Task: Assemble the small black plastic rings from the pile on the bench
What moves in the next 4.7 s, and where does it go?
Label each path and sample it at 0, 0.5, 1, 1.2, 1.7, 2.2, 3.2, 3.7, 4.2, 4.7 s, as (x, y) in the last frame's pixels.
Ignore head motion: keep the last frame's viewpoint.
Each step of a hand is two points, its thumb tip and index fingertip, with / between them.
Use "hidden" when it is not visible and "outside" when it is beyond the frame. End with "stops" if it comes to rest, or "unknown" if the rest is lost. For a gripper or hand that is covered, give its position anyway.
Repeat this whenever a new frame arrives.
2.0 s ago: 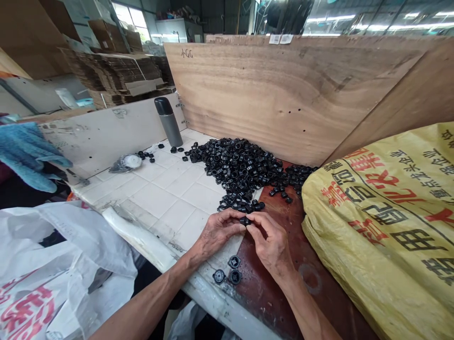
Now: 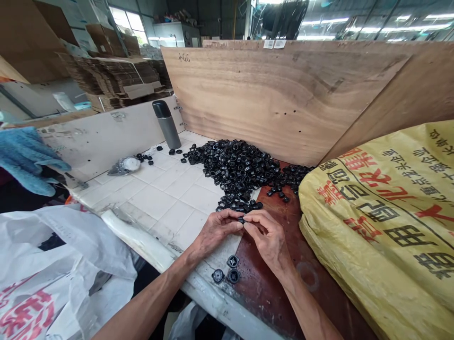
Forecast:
right hand: (249, 223)/(245, 222) (248, 221)/(250, 213) (249, 225)/(245, 219) (248, 223)/(246, 227) (246, 222)/(246, 222) (247, 224)/(241, 221) (250, 220)/(247, 232) (245, 225)/(246, 231) (249, 221)/(245, 220) (248, 222)/(244, 222)

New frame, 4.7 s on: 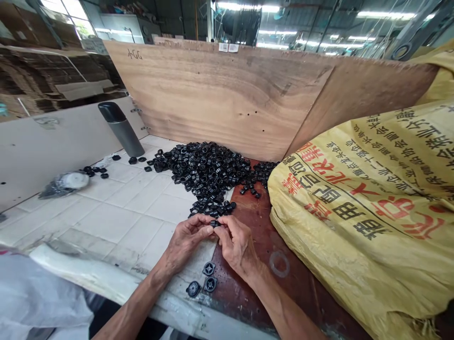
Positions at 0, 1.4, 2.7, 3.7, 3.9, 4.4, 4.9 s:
small black plastic ring: (215, 224) (213, 237) (215, 261) stops
yellow woven sack with printed characters: (366, 208) (366, 208) (366, 208) (366, 208) (366, 208) outside (445, 219)
left hand: (213, 228)/(214, 222) (212, 241)/(213, 240) (220, 245)/(213, 248) (214, 227)/(198, 206) (215, 230)/(203, 208) (213, 225)/(204, 209) (203, 219)/(201, 209)
right hand: (218, 226)/(216, 227) (221, 223)/(224, 238) (259, 235)/(283, 217) (226, 227)/(241, 202) (229, 226)/(236, 206) (300, 201)/(311, 193) (291, 201)/(295, 192)

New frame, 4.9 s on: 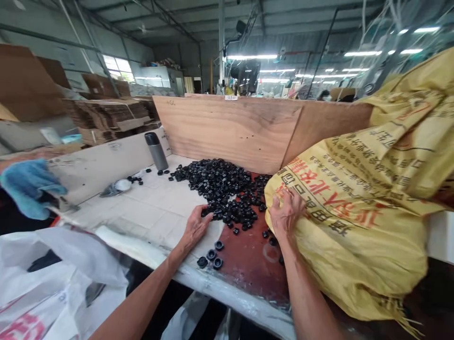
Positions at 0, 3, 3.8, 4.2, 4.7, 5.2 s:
yellow woven sack with printed characters: (358, 198) (296, 202) stops
left hand: (210, 213)/(209, 207) (186, 176)/(188, 176) (194, 198)/(191, 195) (207, 233)/(195, 213) (209, 232)/(208, 228) (215, 235)/(215, 228)

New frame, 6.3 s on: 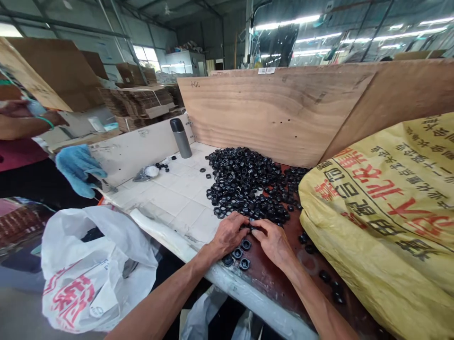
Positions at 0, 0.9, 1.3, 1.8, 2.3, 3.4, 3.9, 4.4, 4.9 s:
right hand: (257, 230)/(251, 226) (260, 223)/(257, 217) (256, 227)/(252, 224) (260, 225)/(253, 221) (260, 225)/(255, 223) (260, 226)/(255, 222) (255, 224)/(256, 222) (258, 222)/(255, 228) (258, 224)/(256, 227)

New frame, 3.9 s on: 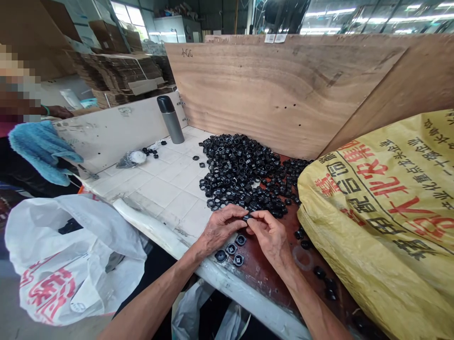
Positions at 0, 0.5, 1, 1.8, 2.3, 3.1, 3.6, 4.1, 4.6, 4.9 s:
small black plastic ring: (247, 218) (247, 221) (246, 217) (247, 218) (247, 217) (223, 235) (211, 253) hidden hidden hidden
left hand: (246, 224)/(248, 215) (248, 225)/(249, 218) (247, 222)/(248, 216) (247, 222)/(247, 217) (247, 222)/(248, 218) (228, 238)/(232, 235) (214, 220)/(209, 214) (235, 228)/(236, 223) (240, 228)/(243, 221) (242, 227)/(242, 220)
right hand: (250, 221)/(251, 218) (253, 218)/(250, 224) (253, 220)/(250, 223) (253, 222)/(250, 224) (252, 222)/(250, 220) (250, 227)/(254, 237) (241, 232)/(233, 227) (258, 229)/(258, 222) (249, 227)/(245, 222) (248, 226)/(243, 219)

